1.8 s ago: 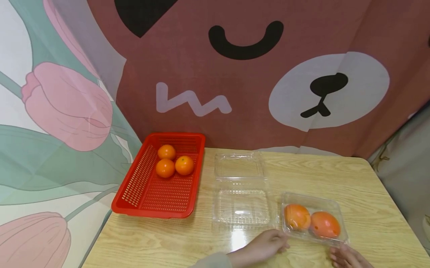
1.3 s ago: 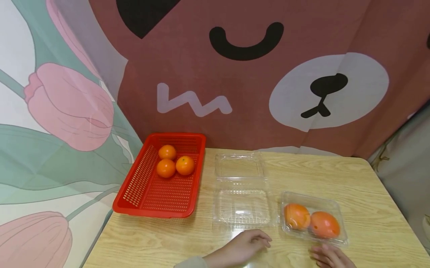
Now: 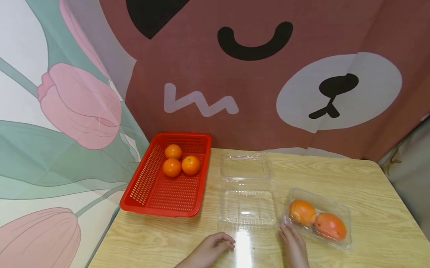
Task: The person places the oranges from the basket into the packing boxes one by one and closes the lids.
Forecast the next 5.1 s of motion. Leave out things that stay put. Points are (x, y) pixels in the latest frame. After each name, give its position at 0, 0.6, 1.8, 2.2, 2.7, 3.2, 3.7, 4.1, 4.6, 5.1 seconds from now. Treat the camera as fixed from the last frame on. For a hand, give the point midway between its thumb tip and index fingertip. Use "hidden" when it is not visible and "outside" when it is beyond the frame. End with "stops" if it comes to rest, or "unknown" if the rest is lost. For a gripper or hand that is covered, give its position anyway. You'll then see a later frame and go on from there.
left hand: (235, 245) (237, 249) (230, 230) (222, 211) (211, 185) (199, 162) (199, 156) (200, 159) (199, 164) (198, 166)
right hand: (286, 222) (281, 213) (277, 210) stops

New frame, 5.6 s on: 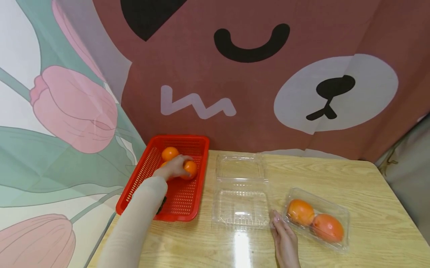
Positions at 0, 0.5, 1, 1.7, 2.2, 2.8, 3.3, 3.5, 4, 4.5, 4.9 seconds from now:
orange: (188, 169) (185, 165) (183, 162) (189, 157) (202, 158) (224, 167) (248, 178) (253, 185) (263, 197) stops
left hand: (194, 167) (189, 162) (187, 159) (193, 155) (206, 157) (230, 168) (255, 179) (260, 187) (269, 199) stops

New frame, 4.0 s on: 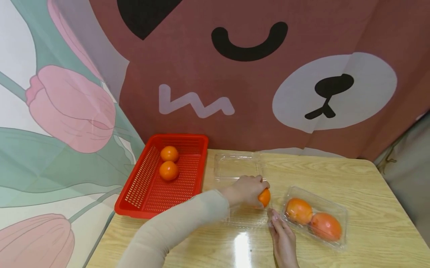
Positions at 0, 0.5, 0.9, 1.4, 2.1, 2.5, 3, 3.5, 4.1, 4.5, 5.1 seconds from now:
left hand: (267, 198) (265, 200) (265, 199) (267, 192) (243, 171) (220, 161) (197, 156) (181, 156) (179, 163) (178, 166) (179, 169)

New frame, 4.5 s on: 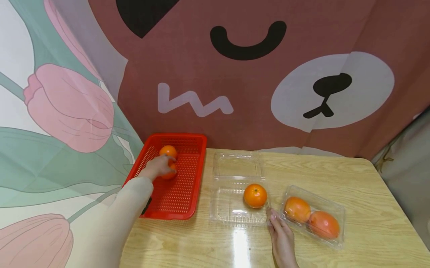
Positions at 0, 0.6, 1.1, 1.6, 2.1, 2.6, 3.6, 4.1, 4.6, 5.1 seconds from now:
orange: (168, 170) (169, 170) (168, 170) (168, 166) (174, 161) (188, 161) (216, 169) (224, 177) (227, 185) (228, 193)
left hand: (177, 166) (178, 168) (177, 166) (176, 162) (181, 160) (195, 159) (223, 169) (231, 178) (234, 188) (234, 197)

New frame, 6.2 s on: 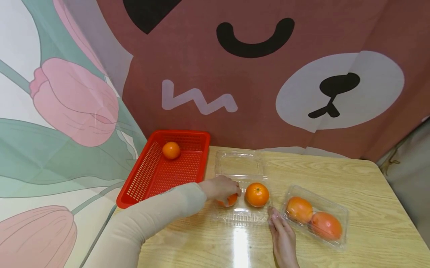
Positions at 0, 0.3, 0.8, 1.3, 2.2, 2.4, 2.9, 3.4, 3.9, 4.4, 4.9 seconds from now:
left hand: (235, 202) (235, 201) (234, 191) (230, 180) (203, 155) (199, 152) (190, 144) (178, 140) (172, 144) (176, 149) (178, 150)

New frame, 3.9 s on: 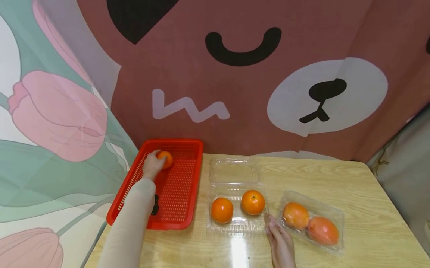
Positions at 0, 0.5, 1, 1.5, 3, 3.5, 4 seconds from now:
orange: (165, 159) (167, 160) (169, 162) (173, 156) (199, 168) (216, 185) (228, 202)
left hand: (164, 153) (168, 157) (171, 159) (175, 153) (204, 166) (222, 184) (235, 202)

